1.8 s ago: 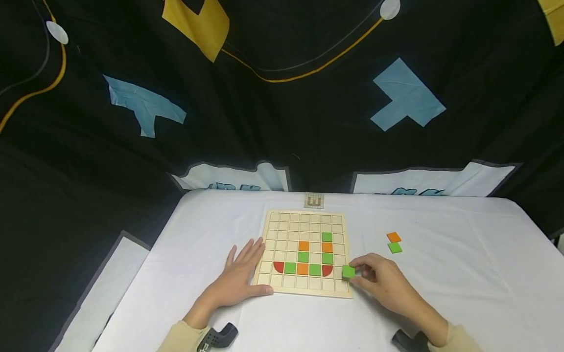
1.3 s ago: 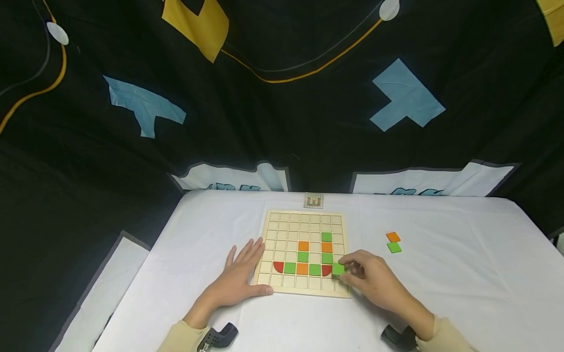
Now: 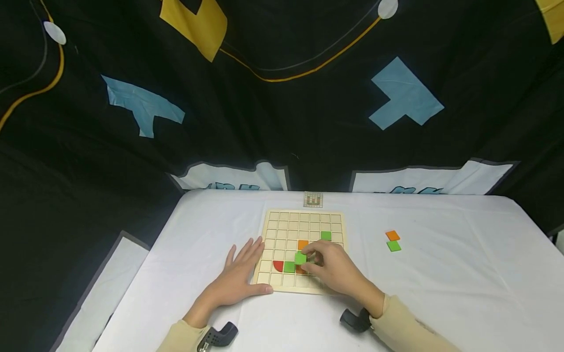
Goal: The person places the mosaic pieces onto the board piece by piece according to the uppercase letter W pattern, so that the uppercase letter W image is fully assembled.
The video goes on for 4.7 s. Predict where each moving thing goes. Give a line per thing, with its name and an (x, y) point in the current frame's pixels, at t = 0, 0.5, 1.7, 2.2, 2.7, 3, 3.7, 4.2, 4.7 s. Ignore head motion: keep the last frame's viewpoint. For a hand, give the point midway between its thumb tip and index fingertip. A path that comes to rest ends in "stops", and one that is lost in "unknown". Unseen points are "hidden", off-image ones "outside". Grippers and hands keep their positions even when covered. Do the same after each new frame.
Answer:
green square tile: (300, 259) (288, 256) (279, 254) stops
right hand: (295, 259) (283, 256) (275, 253) (274, 253) (274, 253) (275, 252) (278, 248) (306, 242) (338, 237)

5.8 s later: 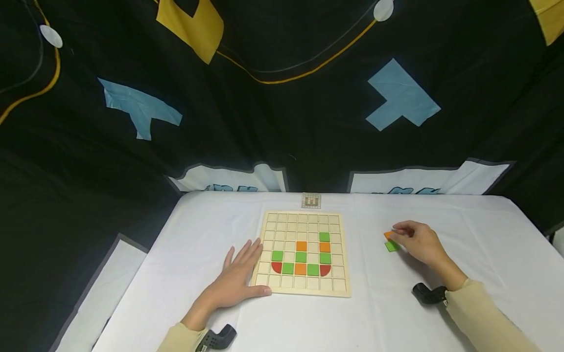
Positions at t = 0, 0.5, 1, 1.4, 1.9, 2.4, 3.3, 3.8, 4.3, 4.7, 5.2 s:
orange square tile: (389, 235) (390, 235) (391, 233) (391, 233) (392, 231) (391, 228) (357, 228) (337, 229) (319, 233) (306, 234) (294, 236)
right hand: (383, 231) (384, 235) (384, 234) (386, 233) (385, 231) (384, 229) (353, 227) (332, 230) (313, 234) (300, 235) (289, 237)

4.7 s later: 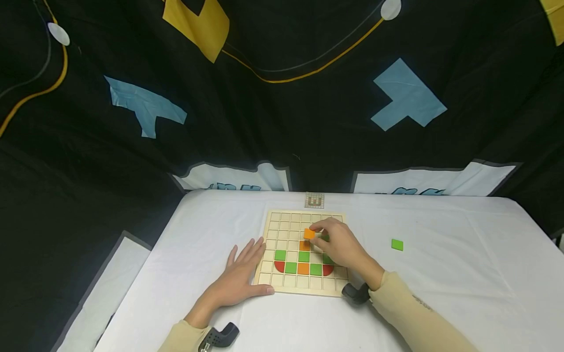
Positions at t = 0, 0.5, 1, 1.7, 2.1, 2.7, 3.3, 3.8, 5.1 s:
orange square tile: (309, 234) (298, 236) (287, 238) (282, 242) stops
right hand: (303, 234) (292, 236) (281, 239) (277, 241) (277, 242) (277, 242) (277, 242) (284, 238) (360, 239)

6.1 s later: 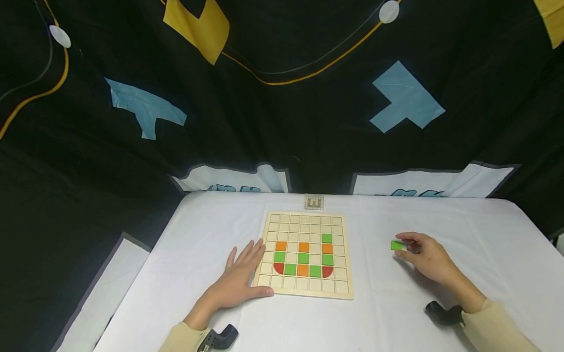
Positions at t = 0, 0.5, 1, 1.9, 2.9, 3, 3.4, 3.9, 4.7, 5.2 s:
green square tile: (397, 245) (397, 245) (397, 246) (389, 241) (362, 238) (358, 238) (341, 236) (324, 234) (302, 234) (290, 233)
right hand: (387, 244) (389, 244) (389, 245) (382, 241) (355, 238) (351, 238) (335, 237) (318, 235) (294, 233) (284, 233)

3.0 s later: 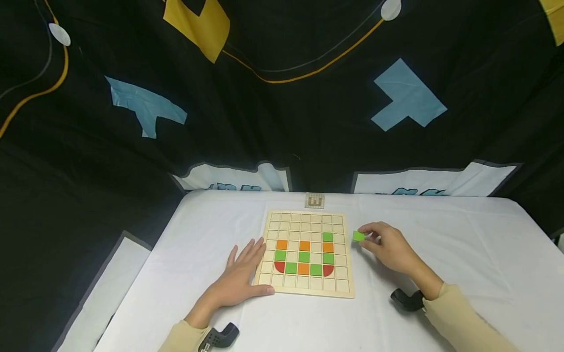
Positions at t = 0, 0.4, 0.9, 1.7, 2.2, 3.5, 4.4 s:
green square tile: (359, 237) (342, 235) (325, 233) (302, 233) (291, 232) (285, 234) hidden
right hand: (352, 237) (336, 236) (318, 234) (295, 232) (284, 232) (278, 233) unknown

